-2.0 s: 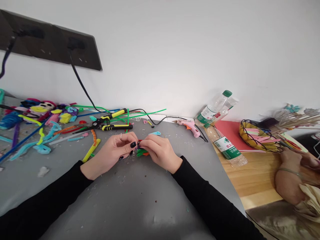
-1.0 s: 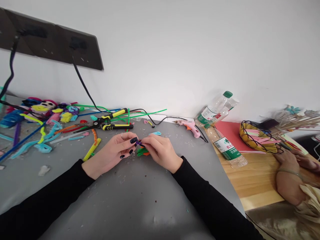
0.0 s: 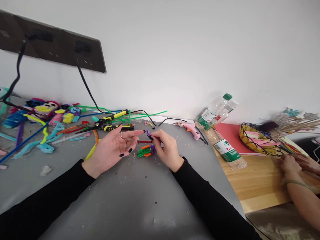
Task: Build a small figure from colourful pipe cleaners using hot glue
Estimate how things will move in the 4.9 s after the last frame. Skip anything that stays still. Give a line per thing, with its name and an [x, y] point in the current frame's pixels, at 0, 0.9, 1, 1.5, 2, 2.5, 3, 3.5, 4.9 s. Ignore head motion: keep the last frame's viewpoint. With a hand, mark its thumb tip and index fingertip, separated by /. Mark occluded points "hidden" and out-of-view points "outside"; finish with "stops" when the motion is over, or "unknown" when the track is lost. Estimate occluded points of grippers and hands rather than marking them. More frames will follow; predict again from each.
short purple pipe cleaner: [149, 135] [141, 143] [141, 143] [141, 144] [142, 143] [142, 145] [144, 144] [145, 146] [141, 143]
left hand: [125, 125]/[140, 132] [140, 140]/[137, 145] [140, 139]/[137, 145] [140, 142]/[136, 146] [138, 140]/[137, 143] [140, 142]/[138, 145] [140, 139]/[135, 144] [143, 144]/[137, 147] [142, 141]/[133, 146]
right hand: [155, 136]/[150, 138] [147, 143]/[142, 144] [146, 143]/[141, 144] [146, 144]/[143, 146] [147, 144]/[143, 140] [149, 142]/[145, 144] [159, 135]/[154, 135] [145, 145]/[139, 145] [145, 144]/[138, 142]

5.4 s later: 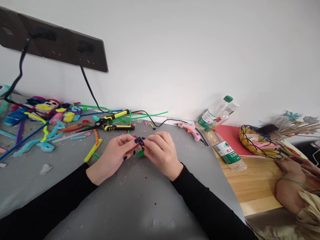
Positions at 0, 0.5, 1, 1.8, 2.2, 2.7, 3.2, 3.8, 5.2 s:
short purple pipe cleaner: [142, 143] [141, 143] [142, 142] [144, 142] [143, 141] [147, 144] [140, 139] [140, 138] [156, 135]
left hand: [143, 140]/[134, 147] [141, 139]/[135, 146] [142, 139]/[138, 147] [143, 142]/[141, 142] [144, 143]/[141, 141] [141, 137]/[135, 136] [129, 129]/[124, 131] [136, 132]/[130, 132] [139, 140]/[138, 144]
right hand: [146, 143]/[141, 145] [146, 143]/[141, 141] [147, 142]/[142, 143] [149, 141]/[146, 145] [150, 141]/[147, 144] [165, 131]/[164, 133] [165, 130]/[163, 125] [149, 142]/[147, 134] [147, 137]/[147, 139]

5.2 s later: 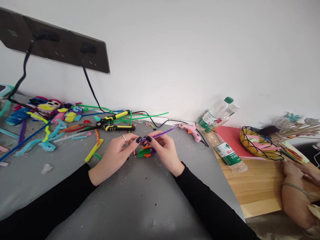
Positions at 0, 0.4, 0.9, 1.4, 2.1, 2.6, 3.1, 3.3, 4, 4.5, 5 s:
left hand: [140, 140]/[138, 145] [138, 141]/[132, 154] [141, 143]/[136, 154] [139, 143]/[135, 155] [142, 149]/[137, 157] [138, 142]/[132, 153] [140, 148]/[130, 157] [140, 152]/[131, 160] [138, 142]/[140, 149] [139, 143]/[135, 155] [140, 146]/[134, 156]
right hand: [148, 137]/[147, 139] [148, 139]/[146, 140] [148, 139]/[147, 141] [148, 138]/[147, 140] [148, 138]/[149, 142] [146, 139]/[147, 144] [146, 140]/[148, 145] [146, 143]/[146, 149] [147, 139]/[149, 143] [148, 138]/[149, 144] [146, 140]/[147, 146]

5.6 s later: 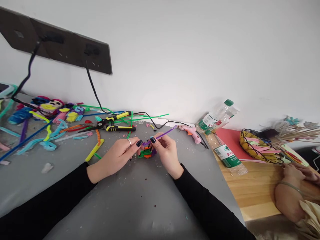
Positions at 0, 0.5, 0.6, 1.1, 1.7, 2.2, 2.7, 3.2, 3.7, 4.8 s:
short purple pipe cleaner: [157, 138] [156, 138] [156, 139] [157, 138] [157, 140] [152, 138] [155, 137] [150, 139] [154, 137] [149, 140]
left hand: [141, 142]/[135, 155] [142, 145]/[134, 156] [142, 148]/[133, 158] [141, 142]/[138, 154] [142, 144]/[136, 157] [143, 150]/[134, 162] [143, 145]/[140, 156] [145, 154]/[136, 164] [143, 143]/[137, 154] [136, 145]/[135, 153]
right hand: [151, 138]/[152, 143] [147, 140]/[149, 145] [147, 141]/[148, 146] [150, 138]/[151, 143] [147, 141]/[148, 148] [146, 143]/[151, 153] [148, 140]/[149, 148] [146, 144]/[151, 155] [147, 141]/[147, 149] [161, 129]/[156, 136]

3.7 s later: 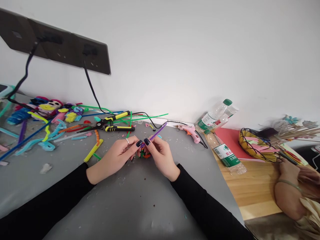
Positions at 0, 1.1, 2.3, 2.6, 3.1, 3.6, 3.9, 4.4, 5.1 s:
short purple pipe cleaner: [153, 137] [148, 140] [147, 139] [141, 131] [142, 141] stops
left hand: [141, 143]/[136, 154] [134, 145]/[134, 153] [132, 141]/[133, 148] [130, 135]/[132, 129] [136, 141]/[139, 143] [138, 143]/[140, 146] [134, 142]/[140, 145] stops
right hand: [146, 140]/[146, 148] [160, 129]/[155, 136] [161, 133]/[158, 125] [157, 134]/[156, 133] [149, 141]/[143, 139] [147, 142]/[143, 144] [154, 138]/[149, 137] [146, 144]/[143, 147] [152, 141]/[149, 145]

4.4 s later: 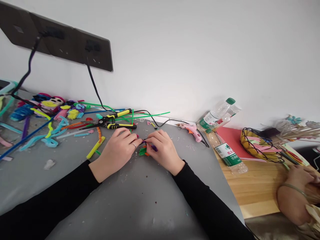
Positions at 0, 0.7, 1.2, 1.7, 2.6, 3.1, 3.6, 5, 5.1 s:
left hand: [137, 141]/[142, 142] [138, 139]/[142, 142] [139, 140]/[139, 146] [136, 137]/[135, 144] [137, 140]/[137, 146] [138, 139]/[137, 144] [137, 141]/[137, 149] [133, 136]/[135, 140] [133, 137]/[136, 140]
right hand: [148, 142]/[145, 145] [154, 139]/[151, 143] [149, 142]/[144, 145] [157, 135]/[153, 134] [158, 134]/[153, 134] [149, 143]/[143, 143] [150, 141]/[148, 145] [151, 137]/[144, 134] [147, 139]/[143, 136]

